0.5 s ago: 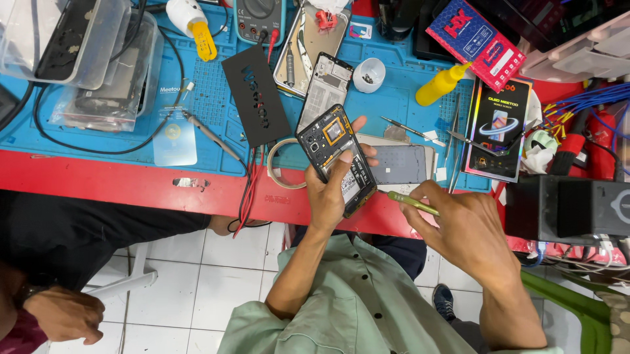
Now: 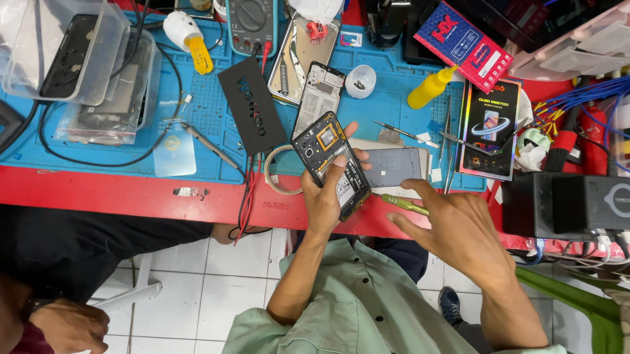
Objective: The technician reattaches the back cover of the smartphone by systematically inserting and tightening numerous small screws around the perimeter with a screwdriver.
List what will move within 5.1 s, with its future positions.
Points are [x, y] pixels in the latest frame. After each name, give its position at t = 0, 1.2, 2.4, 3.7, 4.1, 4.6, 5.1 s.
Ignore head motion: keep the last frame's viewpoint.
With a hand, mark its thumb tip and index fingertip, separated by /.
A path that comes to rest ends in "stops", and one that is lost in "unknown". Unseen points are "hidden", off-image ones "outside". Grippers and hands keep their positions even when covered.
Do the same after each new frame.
opened smartphone with exposed battery: [332, 165] [326, 168] [321, 186] [361, 198] stops
green-gold precision screwdriver: [403, 204] [394, 206] [420, 178] [420, 185] [414, 186] [417, 187] [418, 190]
left hand: [343, 155]/[351, 138] [336, 163]/[341, 141] [328, 177]/[330, 154] [369, 193]/[382, 171] [366, 186]/[378, 159] stops
right hand: [402, 218]/[406, 192] [395, 217]/[405, 211] [411, 182]/[412, 177] [410, 184]/[414, 178] [406, 187]/[410, 184] [412, 190]/[416, 186] [411, 193]/[415, 186]

